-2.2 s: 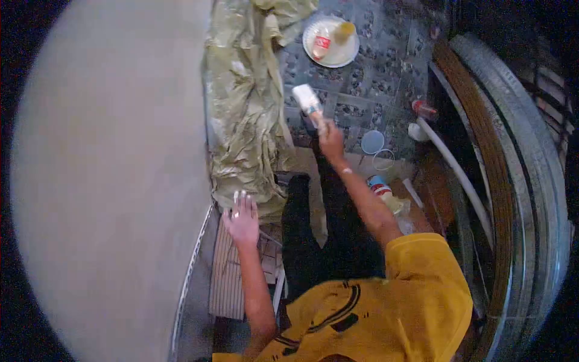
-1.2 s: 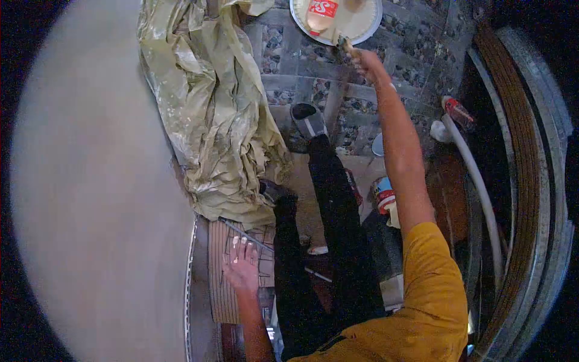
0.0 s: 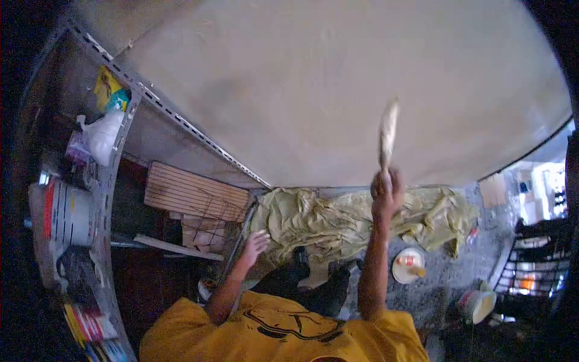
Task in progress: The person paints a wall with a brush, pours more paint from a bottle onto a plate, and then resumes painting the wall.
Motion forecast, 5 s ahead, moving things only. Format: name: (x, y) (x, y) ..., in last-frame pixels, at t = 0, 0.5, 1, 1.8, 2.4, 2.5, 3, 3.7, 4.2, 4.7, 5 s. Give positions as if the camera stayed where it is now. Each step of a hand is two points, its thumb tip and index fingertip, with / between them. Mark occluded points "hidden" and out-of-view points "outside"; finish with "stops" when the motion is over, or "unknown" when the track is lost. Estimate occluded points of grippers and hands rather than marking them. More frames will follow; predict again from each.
paintbrush with wooden handle: (386, 149) (342, 72) (338, 133) (335, 144) (333, 152) (334, 169) (341, 37) (328, 178) (327, 28) (348, 64) (332, 141)
left hand: (257, 236)/(264, 233) (213, 262)/(224, 262) (212, 251)/(222, 249) (216, 248)/(226, 248) (212, 241)/(222, 241) (213, 240)/(223, 240) (219, 237)/(229, 238) (215, 240)/(225, 240) (220, 230)/(231, 230) (217, 233)/(227, 233) (216, 230)/(226, 228)
right hand: (388, 175)/(384, 170) (341, 100)/(346, 99) (342, 152)/(345, 150) outside/(358, 4) (337, 160)/(340, 168) (338, 167)/(342, 175) (350, 72)/(346, 82) (336, 176)/(340, 181) (363, 7)/(367, 11) (352, 97)/(349, 105) (334, 162)/(335, 167)

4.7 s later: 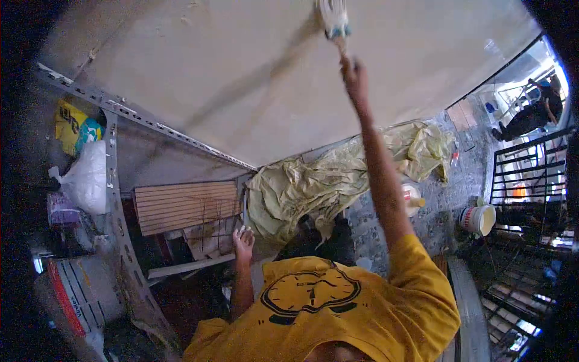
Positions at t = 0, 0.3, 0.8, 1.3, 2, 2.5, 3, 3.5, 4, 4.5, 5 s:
paintbrush with wooden handle: (337, 30) (321, 104) (332, 60) outside (332, 157) (418, 196) (420, 192) (412, 214) (413, 202) (408, 205) (411, 210)
left hand: (235, 231)/(243, 227) (234, 228)/(243, 222) (238, 218)/(247, 214) (240, 206)/(251, 200) (257, 202)/(270, 197) (382, 140)/(403, 140) (392, 162)/(386, 161) (347, 205)/(341, 204) (356, 210)/(351, 212) stops
right hand: (348, 59)/(344, 66) (329, 122)/(329, 127) (350, 55)/(348, 51) (399, 19)/(393, 23) (341, 164)/(344, 167) (411, 212)/(408, 211) (418, 205)/(415, 206) (409, 217)/(407, 220) (411, 206)/(410, 209) (409, 206)/(408, 210) (409, 215)/(408, 217)

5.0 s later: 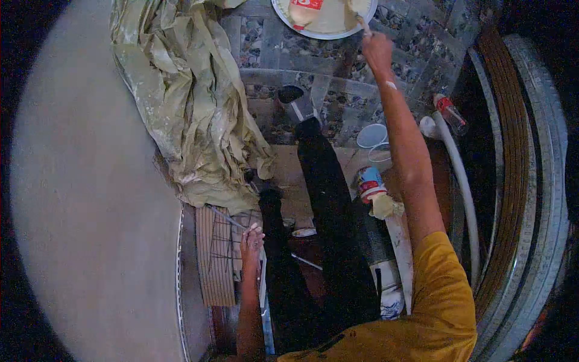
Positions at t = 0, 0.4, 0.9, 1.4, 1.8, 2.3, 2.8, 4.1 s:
paintbrush with wooden handle: (361, 16) (350, 26) (365, 10) (361, 13) (359, 0) outside outside (352, 30)
plastic paint bottle with red label: (306, 6) (306, 6) (306, 6) outside (305, 1) (305, 11) (306, 24) (301, 22)
left hand: (251, 232)/(254, 226) (259, 219)/(259, 213) (309, 34)/(287, 21) (318, 13)/outside (318, 16)/outside (316, 24)/(276, 17) (314, 37)/(280, 29) (309, 38)/(276, 23)
right hand: (367, 35)/(370, 38) (359, 45)/(355, 50) (377, 40)/(378, 43) (372, 39)/(374, 43) (374, 24)/(377, 25) outside outside (363, 47)/(352, 49)

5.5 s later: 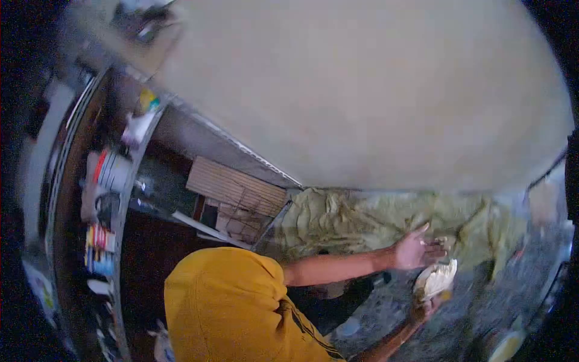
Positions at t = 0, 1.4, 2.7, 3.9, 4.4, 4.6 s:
paintbrush with wooden handle: (429, 291) (285, 122) (320, 167) (242, 50) (243, 90) (195, 61)
left hand: (427, 227)/(443, 240) (234, 254)/(239, 256) (226, 237)/(230, 239) (238, 239)/(241, 242) (242, 238)/(244, 242) (245, 233)/(248, 236)
right hand: (421, 293)/(423, 287) (288, 139)/(293, 134) (322, 167)/(326, 164) (245, 77)/(250, 65) (245, 98)/(249, 90) (198, 72)/(201, 65)

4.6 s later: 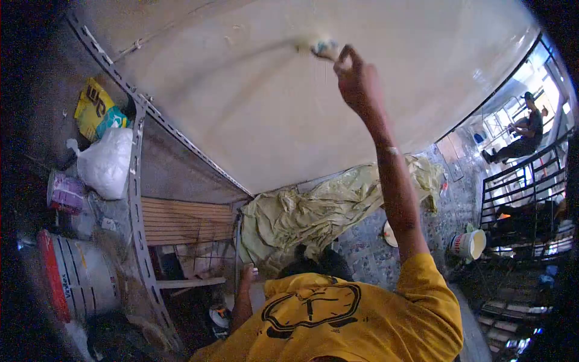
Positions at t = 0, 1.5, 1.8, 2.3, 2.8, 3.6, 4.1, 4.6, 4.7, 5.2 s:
paintbrush with wooden handle: (326, 50) (392, 38) (348, 106) (344, 90) (345, 95) (346, 103) (344, 94) (328, 149) (335, 124) (325, 136)
left hand: (252, 261)/(255, 264) (252, 264)/(252, 264) (252, 271)/(253, 273) (257, 256)/(259, 256) (258, 265)/(260, 267) (259, 268)/(260, 271) (258, 267)/(258, 268) (270, 283)/(270, 283) (272, 286)/(272, 281) (280, 266)/(280, 266)
right hand: (339, 69)/(341, 62) (390, 55)/(391, 48) (349, 127)/(354, 120) (354, 93)/(357, 85) (376, 45)/(381, 38) (356, 109)/(358, 104) (344, 119)/(349, 112) (335, 160)/(338, 152) (342, 140)/(347, 133) (326, 152)/(330, 148)

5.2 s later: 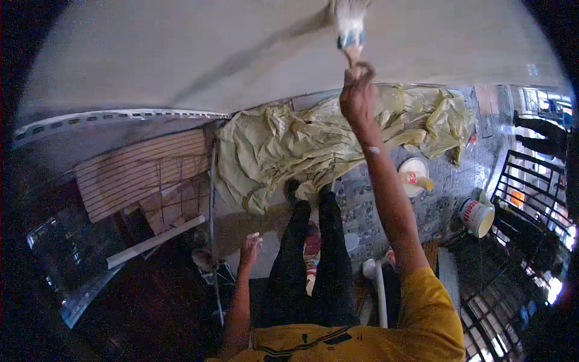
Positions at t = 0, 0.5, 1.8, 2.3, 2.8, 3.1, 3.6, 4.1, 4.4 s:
paintbrush with wooden handle: (351, 38) (312, 80) (298, 107) (303, 102) (308, 97) (311, 94) (308, 110) (309, 97) (313, 92)
left hand: (257, 239)/(258, 236) (270, 206)/(274, 204) (245, 137)/(248, 131) unknown
right hand: (350, 73)/(361, 66) (320, 101)/(328, 101) (313, 111)/(313, 107) unknown

